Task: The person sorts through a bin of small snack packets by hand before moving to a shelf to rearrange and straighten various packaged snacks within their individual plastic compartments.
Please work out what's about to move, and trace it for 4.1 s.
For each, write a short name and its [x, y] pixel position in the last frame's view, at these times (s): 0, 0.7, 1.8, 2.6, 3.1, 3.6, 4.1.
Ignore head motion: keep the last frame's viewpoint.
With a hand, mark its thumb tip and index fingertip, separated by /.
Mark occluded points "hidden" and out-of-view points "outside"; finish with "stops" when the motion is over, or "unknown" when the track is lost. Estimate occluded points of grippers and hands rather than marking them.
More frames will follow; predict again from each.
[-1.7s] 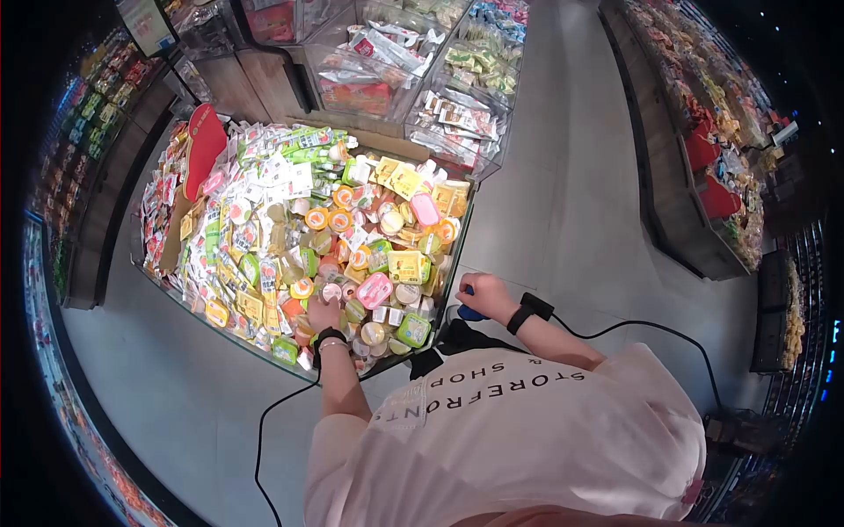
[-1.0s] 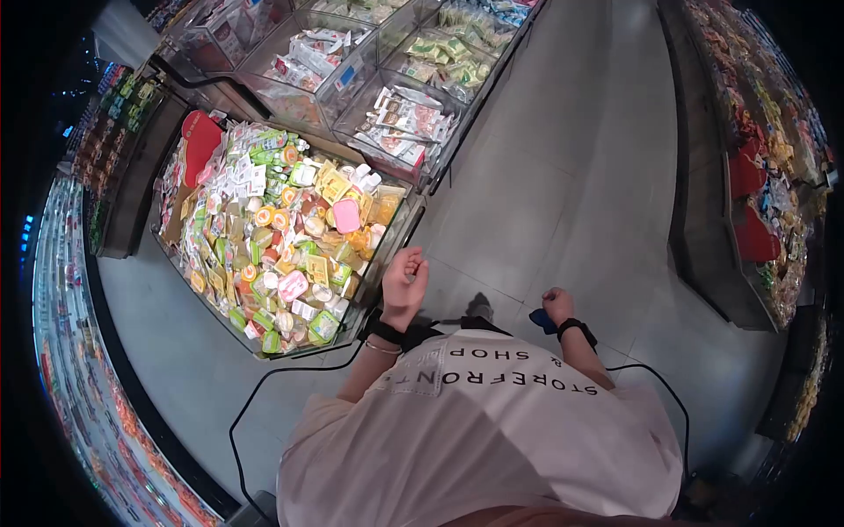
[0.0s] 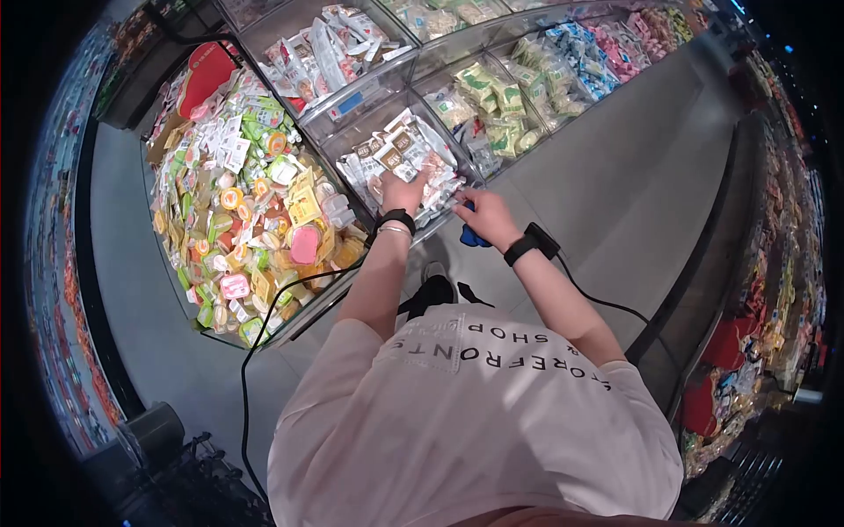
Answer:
blue cloth: [472, 237] hidden [499, 193] hidden hidden [420, 32] [440, 94]
white and brown snack packet: hidden hidden hidden [363, 10] [356, 13] [375, 3] [337, 34]
left hand: [421, 174]/[389, 175] [406, 203]/[367, 182] [423, 146]/[420, 139] [342, 70]/[317, 70] [317, 72]/[301, 69] [342, 13]/[350, 28] [347, 47]/[322, 13]
right hand: [456, 209]/[459, 201] [435, 187]/[422, 172] [487, 175]/[484, 166] [389, 39]/[385, 36] [388, 40]/[384, 42] outside [417, 61]/[414, 57]

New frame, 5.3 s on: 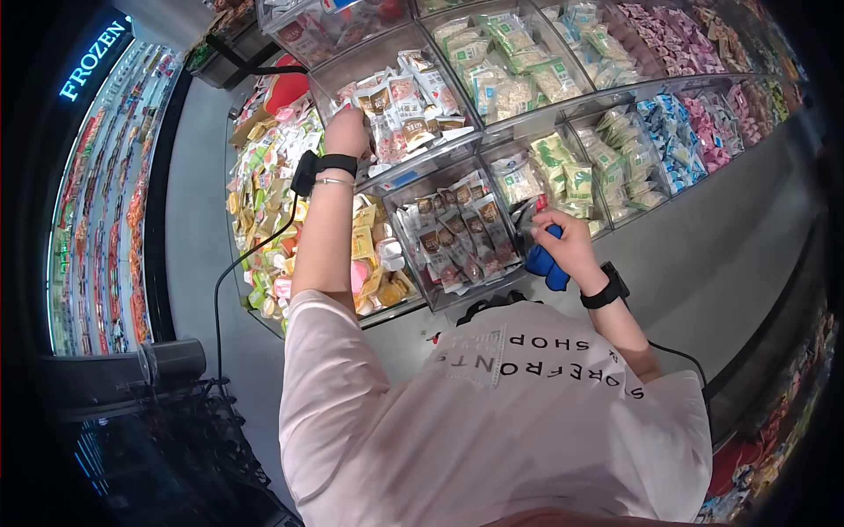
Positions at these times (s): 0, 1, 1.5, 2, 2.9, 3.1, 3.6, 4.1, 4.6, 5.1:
blue cloth: [547, 263] [578, 287] [574, 302] [579, 286] [587, 258] [585, 257] [586, 269] [579, 267] [575, 249] [570, 264]
grey packet with blue logo: hidden hidden hidden [537, 249] [527, 193] [538, 210] [541, 238] stops
left hand: [362, 128]/[360, 126] [495, 203]/[492, 195] [543, 240]/[539, 221] [531, 230]/[534, 225] [509, 170]/[500, 174] [522, 190]/[516, 183] [528, 234]/[528, 219] [520, 196]/[518, 176] [525, 174]/[522, 153] [538, 201]/[530, 177]
right hand: [535, 232]/[536, 221] [584, 260]/[582, 253] [573, 280]/[577, 273] [565, 247]/[571, 247] [594, 234]/[596, 233] [590, 234]/[593, 232] [590, 247]/[594, 246] [585, 245]/[587, 243] [581, 233]/[584, 229] [571, 238]/[575, 237]

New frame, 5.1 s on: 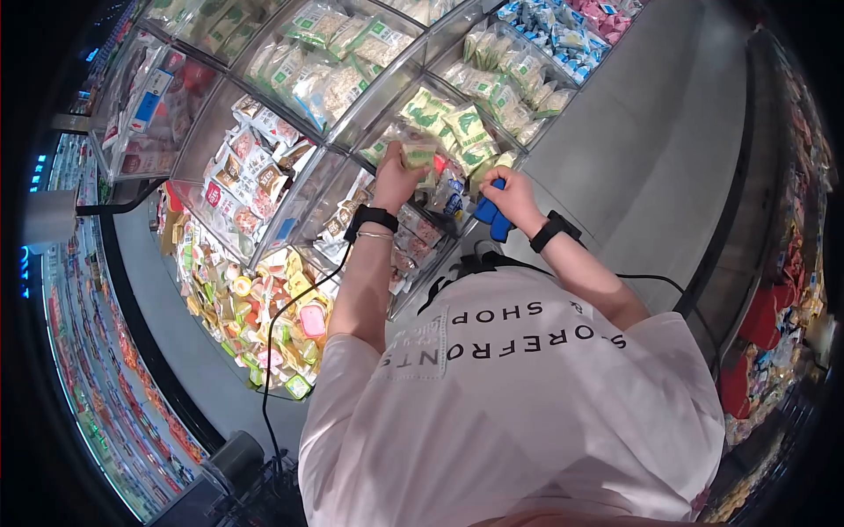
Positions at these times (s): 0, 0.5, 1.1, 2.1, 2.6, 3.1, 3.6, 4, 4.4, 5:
blue cloth: [493, 215] [483, 180] [454, 173] [549, 248] [535, 214] [525, 210] [547, 140] [611, 133] [614, 137] [616, 118]
clear snack bag with green label: [406, 148] [435, 110] hidden hidden hidden hidden hidden hidden hidden hidden
pale green leaf-print packet: [466, 126] [464, 127] [461, 121] [482, 142] stops
clear snack bag with green label: hidden hidden hidden [477, 85] [477, 85] [477, 85] [491, 88] [477, 95] [537, 59] [535, 48]
left hand: [428, 170]/[410, 150] [427, 106]/[423, 82] [446, 124]/[451, 104] [498, 171]/[489, 164] [486, 158]/[477, 157] [476, 169]/[473, 164] [473, 76]/[486, 59] [471, 86]/[468, 72] [547, 66]/[532, 50] [539, 16]/outside
right hand: [481, 189]/[486, 184] [470, 148]/[482, 137] [451, 142]/[455, 143] [549, 221]/[549, 214] [532, 197]/[524, 176] [515, 185]/[509, 174] [531, 115]/[531, 111] [596, 114]/[593, 110] [600, 118]/[597, 115] [599, 99]/[596, 96]

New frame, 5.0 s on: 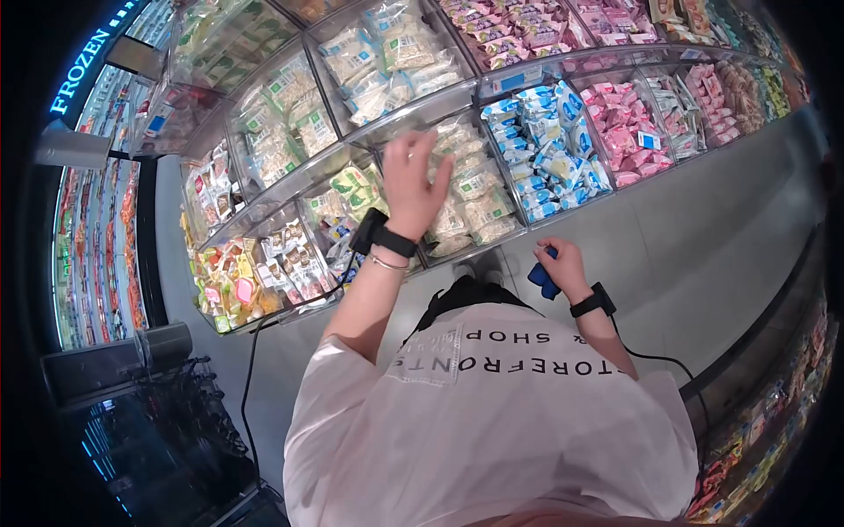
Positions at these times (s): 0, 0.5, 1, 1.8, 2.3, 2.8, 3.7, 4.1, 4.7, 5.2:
blue cloth: [543, 278] [529, 259] [544, 281] [536, 276] [531, 274] [531, 280] [537, 286] stops
clear snack bag with blue label: [406, 43] [396, 22] [385, 27] [366, 28] [343, 50] [353, 37] [361, 31] [355, 37] [344, 47] hidden
left hand: [450, 157]/[435, 135] [408, 63]/[403, 33] [395, 19]/outside [387, 3]/outside [375, 109]/[368, 100] [382, 27]/[378, 9] [395, 23]/[392, 7] [409, 43]/[401, 23] [366, 109]/[360, 101] [383, 41]/[362, 36]
right hand: [536, 251]/[540, 244] [520, 233]/[524, 222] [540, 254]/[546, 247] unknown

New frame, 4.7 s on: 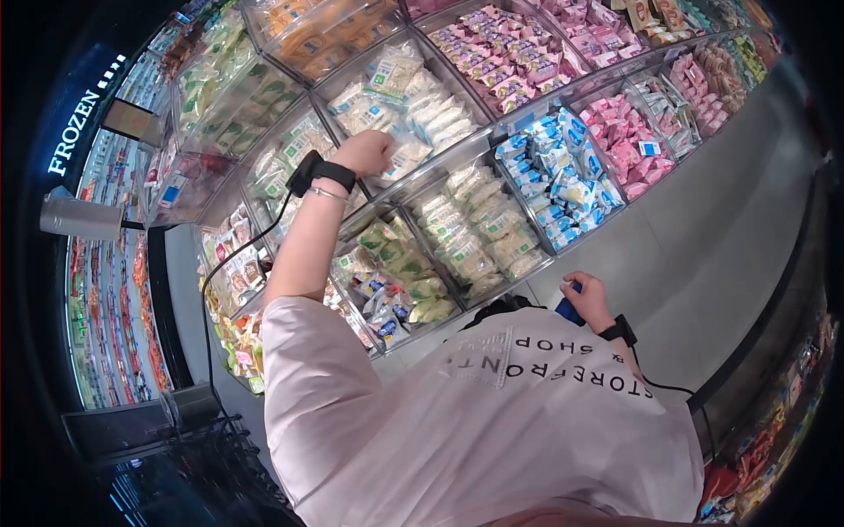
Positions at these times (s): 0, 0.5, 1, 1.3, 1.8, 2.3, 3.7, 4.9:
blue cloth: [570, 310] [572, 313] [573, 317] [575, 317] [573, 319] [589, 331] hidden hidden
clear oat snack bag with green label: [393, 69] [393, 69] [403, 67] [409, 82] [530, 252] [552, 256] hidden hidden
blue and white snack packet: hidden hidden hidden hidden hidden hidden [582, 193] [578, 175]
left hand: [388, 166]/[381, 159] [394, 96]/[371, 92] [397, 86]/[376, 67] [403, 98]/[394, 88] [517, 257]/[509, 239] [534, 260]/[539, 235] [568, 198]/[576, 181] [570, 161]/[575, 174]
right hand: [562, 287]/[567, 280] [567, 292]/[571, 284] [571, 298]/[575, 290] [570, 298]/[574, 290] [568, 300]/[570, 291] [585, 311]/[587, 303] [617, 166]/[605, 158] [588, 176]/[590, 167]

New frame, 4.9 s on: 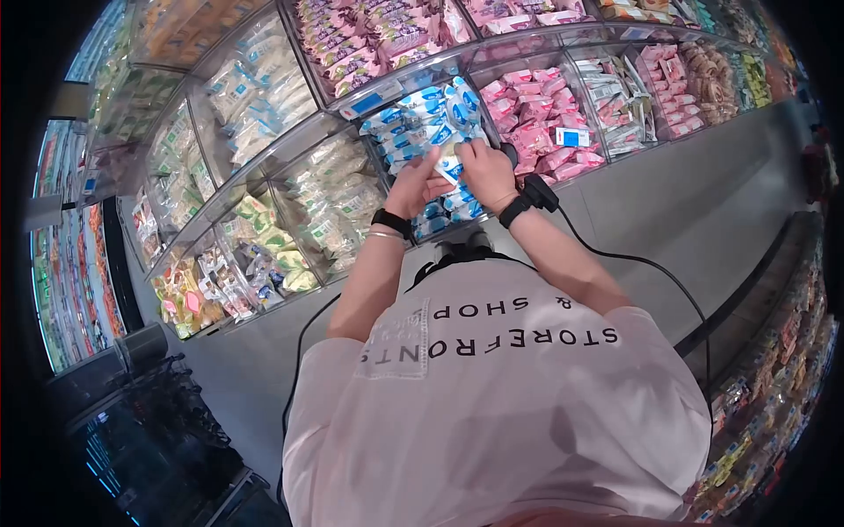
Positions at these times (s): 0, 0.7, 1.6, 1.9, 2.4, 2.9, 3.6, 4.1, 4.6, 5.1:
blue cloth: hidden hidden hidden [529, 179] [497, 159] [513, 141] [499, 216] [528, 217] [571, 133] [580, 117]
blue and white snack packet: hidden [464, 102] [461, 100] [480, 162] [455, 167] [451, 174] [451, 174] [451, 174] hidden hidden
blue and white snack packet: hidden hidden hidden [464, 100] [464, 100] [488, 102] [458, 193] [457, 196] hidden hidden
pink snack packet: hidden hidden hidden hidden hidden hidden hidden [529, 123] [529, 123] [532, 104]
left hand: [436, 147]/[444, 161] [450, 175]/[406, 141] [445, 168]/[412, 121] [443, 170]/[406, 123] [458, 191]/[445, 150] [451, 185]/[408, 150] [463, 209]/[424, 171] [460, 217]/[416, 172] [530, 148]/[525, 116] [540, 121]/[526, 100]
right hand: [465, 164]/[467, 155] [462, 171]/[468, 146] [474, 118]/[478, 114] [501, 146]/[500, 140] [481, 128]/[497, 123] [508, 114]/[509, 105] [478, 196]/[479, 171] [517, 191]/[523, 163] [561, 110]/[555, 98] [565, 96]/[563, 85]

